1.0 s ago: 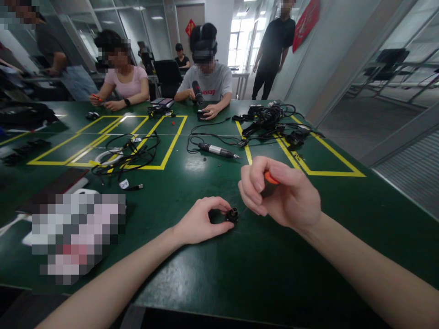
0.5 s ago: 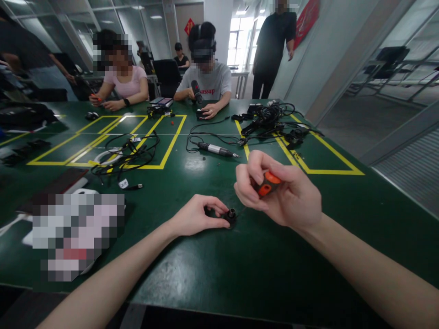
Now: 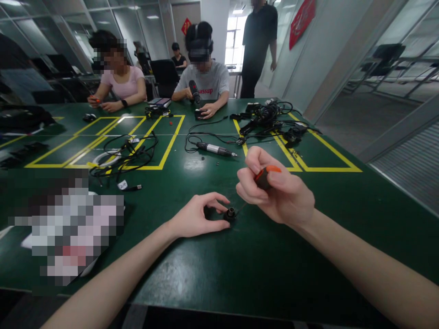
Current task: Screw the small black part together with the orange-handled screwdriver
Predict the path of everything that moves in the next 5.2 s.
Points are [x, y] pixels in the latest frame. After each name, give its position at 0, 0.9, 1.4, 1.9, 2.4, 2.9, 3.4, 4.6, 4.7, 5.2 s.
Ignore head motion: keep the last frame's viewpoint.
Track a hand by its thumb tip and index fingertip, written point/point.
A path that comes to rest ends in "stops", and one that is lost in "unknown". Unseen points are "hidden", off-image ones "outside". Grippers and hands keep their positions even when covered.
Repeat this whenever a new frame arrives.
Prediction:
orange-handled screwdriver: [263, 179] [261, 196] [265, 194] [259, 191] [255, 189] [263, 188] [261, 189] [256, 189] stops
left hand: [242, 226]/[245, 209] [246, 228]/[244, 218] stops
right hand: [275, 174]/[274, 178] [256, 216]/[246, 210] [256, 215]/[254, 210] [257, 215]/[252, 207] [259, 216]/[259, 209] [254, 208]/[252, 201] [255, 211]/[255, 205] [253, 212]/[250, 206] stops

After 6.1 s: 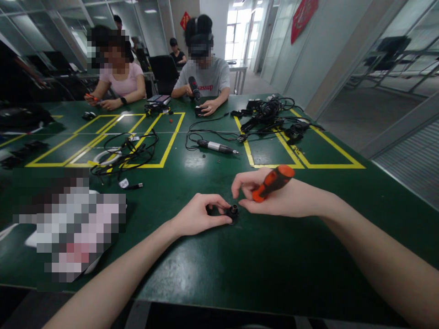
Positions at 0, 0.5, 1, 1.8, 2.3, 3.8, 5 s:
orange-handled screwdriver: [267, 187] [259, 184] [258, 184] [268, 191] [267, 190] [266, 192] [256, 184]

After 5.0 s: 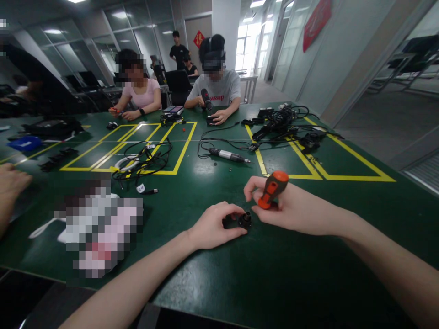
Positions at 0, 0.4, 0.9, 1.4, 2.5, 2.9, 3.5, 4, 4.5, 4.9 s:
orange-handled screwdriver: [270, 194] [265, 192] [280, 200] [280, 201] [281, 219] [271, 197] [277, 201] [272, 193] [263, 183] [271, 182]
right hand: [270, 216]/[263, 207] [266, 212]/[262, 209] [264, 215]/[264, 213] [267, 217]/[266, 216] [274, 232]/[280, 230] [274, 224]/[271, 211] [275, 223]/[265, 204] [273, 224]/[276, 212] [271, 211]/[260, 195] [264, 204]/[264, 200]

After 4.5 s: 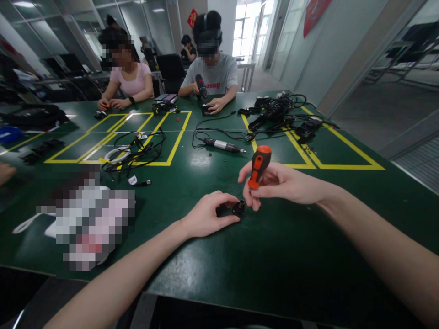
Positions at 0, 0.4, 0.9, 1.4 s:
orange-handled screwdriver: [257, 173] [265, 172] [279, 189] [266, 186]
right hand: [264, 200]/[254, 184] [258, 193]/[258, 190] [264, 209]/[260, 201] [262, 208]/[255, 199]

